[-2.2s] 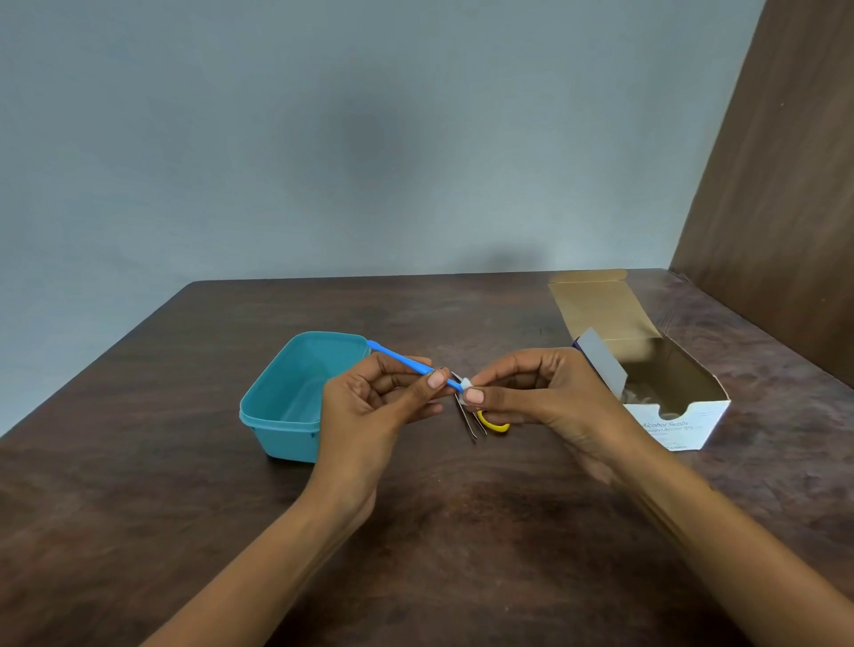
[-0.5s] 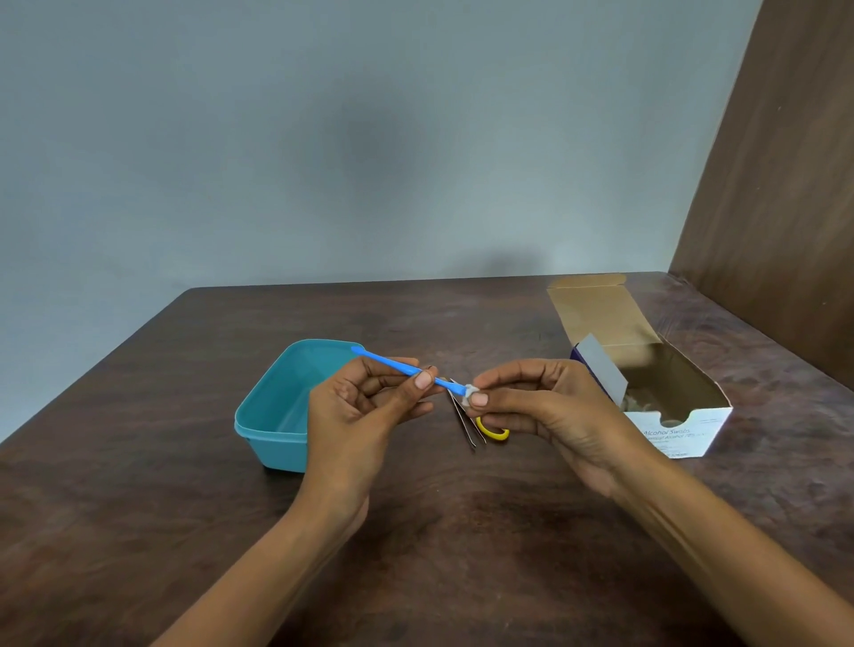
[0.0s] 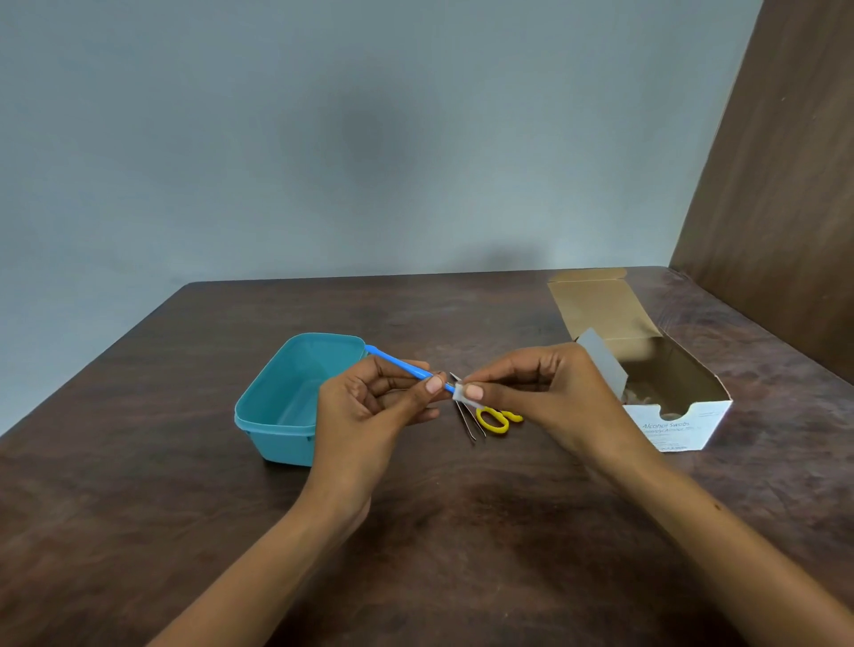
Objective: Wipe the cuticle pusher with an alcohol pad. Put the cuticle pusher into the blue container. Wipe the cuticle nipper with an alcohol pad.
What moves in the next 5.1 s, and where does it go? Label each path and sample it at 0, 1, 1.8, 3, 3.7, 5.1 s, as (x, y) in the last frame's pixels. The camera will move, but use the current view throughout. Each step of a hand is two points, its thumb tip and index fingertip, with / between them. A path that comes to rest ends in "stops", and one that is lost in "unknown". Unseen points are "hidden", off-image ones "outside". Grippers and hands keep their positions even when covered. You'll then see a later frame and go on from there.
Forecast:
blue cuticle pusher: (418, 372) (340, 326) hidden (344, 409) stops
white alcohol pad: (462, 395) (457, 407) (456, 405) (496, 384) (491, 386) (497, 359)
metal tweezer-style cuticle nipper: (470, 423) (470, 423) (470, 423) hidden (471, 440) (480, 399)
left hand: (438, 382)/(432, 363) (350, 329)/(352, 315) (350, 376)/(365, 376) (460, 436)/(492, 407) (457, 426)/(470, 427) (476, 430)/(477, 406)
right hand: (467, 392)/(464, 383) (456, 413)/(462, 402) (455, 410)/(461, 399) (486, 396)/(490, 379) (494, 381)/(490, 376) (496, 358)/(496, 356)

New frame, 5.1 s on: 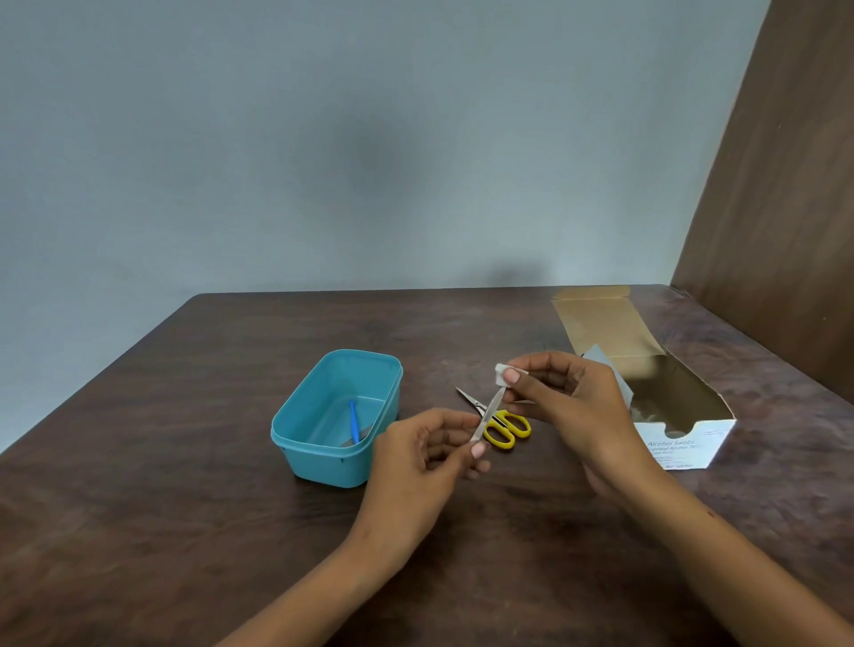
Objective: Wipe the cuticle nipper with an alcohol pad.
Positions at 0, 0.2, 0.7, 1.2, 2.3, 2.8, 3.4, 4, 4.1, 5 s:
white alcohol pad: (504, 375) (512, 376) (497, 384) (486, 402) (470, 427) (483, 404) (482, 411) (486, 411) (477, 415) (492, 404)
metal tweezer-style cuticle nipper: (488, 414) (499, 416) (486, 410) (479, 419) hidden (477, 424) (470, 418) (471, 411) (468, 413) (472, 402)
left hand: (484, 445)/(485, 421) (489, 448)/(488, 435) (472, 434)/(478, 425) (472, 428)/(486, 392) (462, 423)/(441, 417) (467, 424)/(452, 421) (463, 417)/(448, 424) (458, 417)/(436, 435) (458, 417)/(440, 433) (448, 410)/(422, 433)
right hand: (504, 374)/(504, 372) (517, 363)/(517, 367) (494, 386)/(493, 368) (490, 390)/(483, 385) (477, 419)/(459, 409) (490, 410)/(483, 387) (485, 419)/(491, 411) (490, 413)/(493, 408) (484, 417)/(485, 411) (494, 399)/(501, 400)

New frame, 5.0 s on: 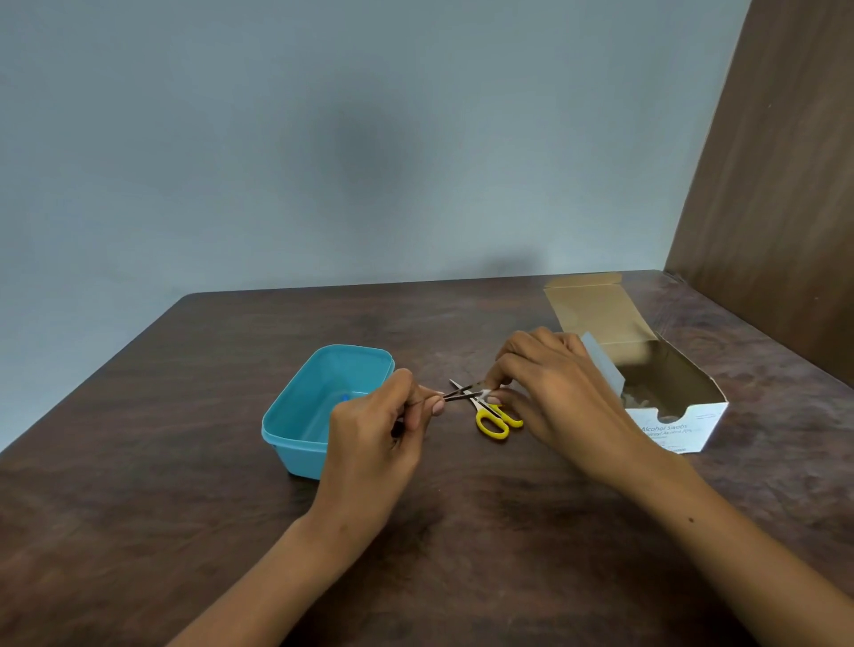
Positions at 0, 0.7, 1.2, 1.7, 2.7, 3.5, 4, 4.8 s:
white alcohol pad: (484, 395) (493, 383) (501, 345) (514, 330) (471, 373) (479, 368) (483, 359) (494, 354)
metal tweezer-style cuticle nipper: (462, 394) (463, 384) (469, 363) (472, 351) (475, 364) (473, 358) (471, 367) (475, 385)
left hand: (439, 403)/(413, 427) (434, 396)/(431, 377) (432, 391)/(440, 372) (440, 385)/(447, 374) (457, 407)/(461, 394) (457, 398)/(466, 398) (461, 404)/(484, 413) (463, 414)/(483, 426)
right hand: (485, 390)/(493, 391) (495, 377)/(499, 381) (502, 347)/(492, 339) (519, 343)/(514, 334) (473, 378)/(463, 377) (474, 370)/(461, 367) (481, 370)/(466, 363) (485, 362)/(488, 359)

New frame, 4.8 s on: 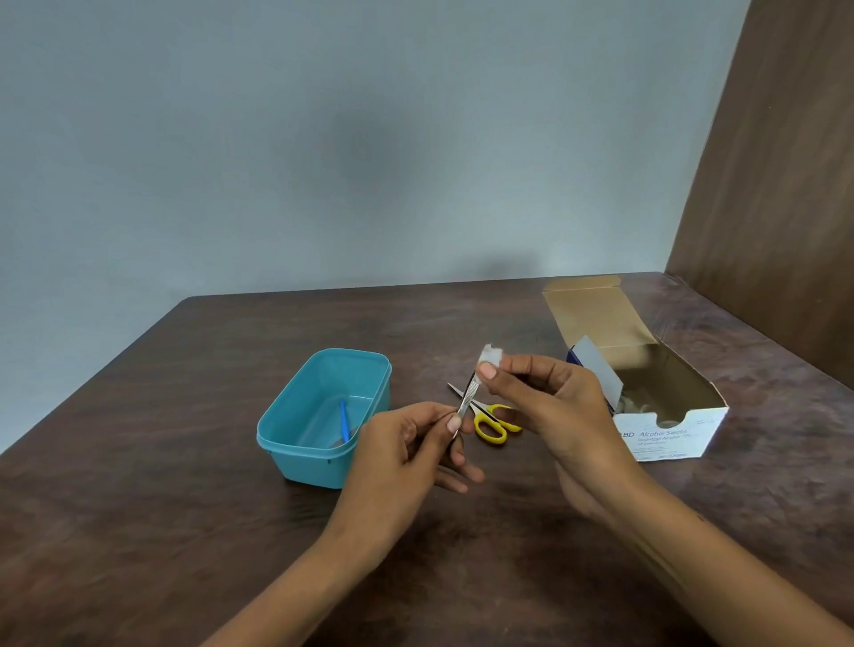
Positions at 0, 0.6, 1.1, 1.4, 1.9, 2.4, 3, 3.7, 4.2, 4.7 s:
white alcohol pad: (490, 359) (461, 385) (457, 406) (455, 419) (450, 424) (443, 417) (449, 406) (460, 403) (477, 411) (466, 420)
metal tweezer-style cuticle nipper: (471, 390) (459, 385) (445, 391) (441, 392) (433, 393) (426, 395) (417, 387) (425, 393) (451, 403) (449, 403)
left hand: (459, 419)/(479, 431) (454, 410)/(480, 428) (460, 405)/(459, 388) (449, 399)/(458, 389) (443, 396)/(451, 386) (436, 392)/(439, 378) (412, 373)/(412, 364) (421, 382)/(421, 369) (438, 391)/(448, 372) (432, 388)/(444, 368)
right hand: (481, 366)/(485, 364) (459, 398)/(449, 395) (447, 426)/(447, 417) (450, 433)/(450, 425) (446, 436)/(441, 429) (436, 436)/(446, 432) (448, 418)/(448, 417) (456, 413)/(454, 386) (472, 410)/(468, 397) (464, 407)/(455, 400)

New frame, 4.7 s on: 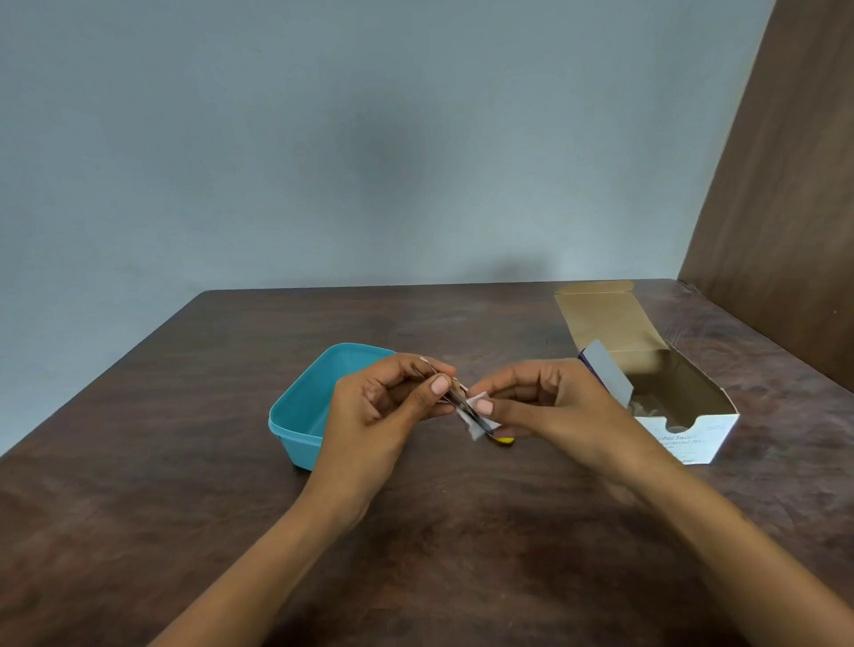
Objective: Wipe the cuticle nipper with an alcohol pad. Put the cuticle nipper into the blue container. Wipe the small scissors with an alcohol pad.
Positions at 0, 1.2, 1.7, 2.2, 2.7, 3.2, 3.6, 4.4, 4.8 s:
white alcohol pad: (476, 416) (484, 418) (489, 425) (495, 429) (473, 403) (464, 412) (467, 411) (503, 382) (509, 395)
metal tweezer-style cuticle nipper: (460, 399) (445, 381) (441, 381) (439, 380) (386, 349) (352, 368) (361, 396) (358, 409) (358, 409)
small yellow-handled scissors: (499, 436) (499, 436) (499, 436) (499, 436) (499, 436) (499, 436) (499, 436) (491, 412) (483, 433)
left hand: (445, 383)/(457, 365) (451, 389)/(456, 367) (445, 384)/(452, 363) (437, 379)/(443, 358) (391, 337)/(398, 325) (359, 363)/(354, 384) (370, 393)/(370, 398) (508, 461)/(515, 416) (511, 472)/(502, 443)
right hand: (475, 404)/(466, 397) (476, 418)/(496, 401) (472, 416)/(508, 400) (478, 425)/(506, 397) (472, 417)/(503, 398) (459, 418)/(481, 408) (462, 418)/(479, 407) (500, 387)/(507, 386) (492, 412)/(501, 391)

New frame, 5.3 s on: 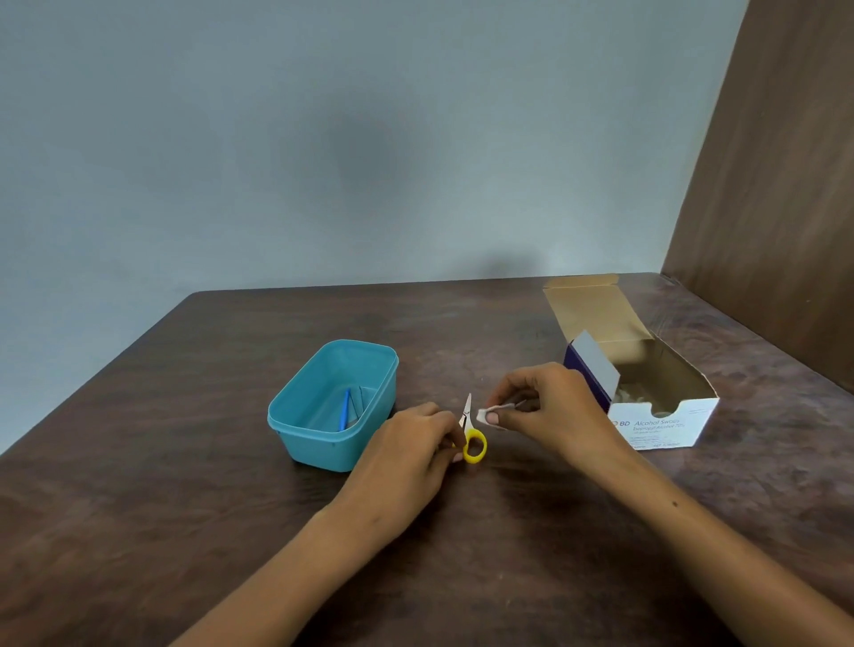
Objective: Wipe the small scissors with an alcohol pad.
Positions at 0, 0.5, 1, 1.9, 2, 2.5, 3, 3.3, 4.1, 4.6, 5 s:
white alcohol pad: (487, 415) (492, 396) (489, 387) (463, 387) (467, 386) (467, 363) (504, 328) (467, 370) (497, 349) (460, 375) (455, 377)
small yellow-handled scissors: (468, 430) (476, 398) (475, 393) (475, 400) (477, 400) (470, 379) (463, 376) (458, 373) (471, 381) stops
left hand: (468, 443)/(471, 438) (477, 426)/(467, 389) (479, 419)/(461, 395) (467, 411)/(467, 394) (466, 410)/(467, 393) (455, 387)/(458, 369) (444, 383)/(446, 370) (440, 377)/(441, 363) (447, 389)/(447, 371) (449, 387)/(448, 369) (448, 387)/(453, 362)
right hand: (480, 415)/(487, 408) (484, 407)/(490, 394) (484, 392)/(489, 384) (478, 398)/(469, 390) (481, 392)/(477, 385) (489, 370)/(480, 366) (529, 337)/(521, 325) (478, 381)/(472, 372) (521, 354)/(506, 344) (478, 385)/(467, 373) (471, 389)/(462, 376)

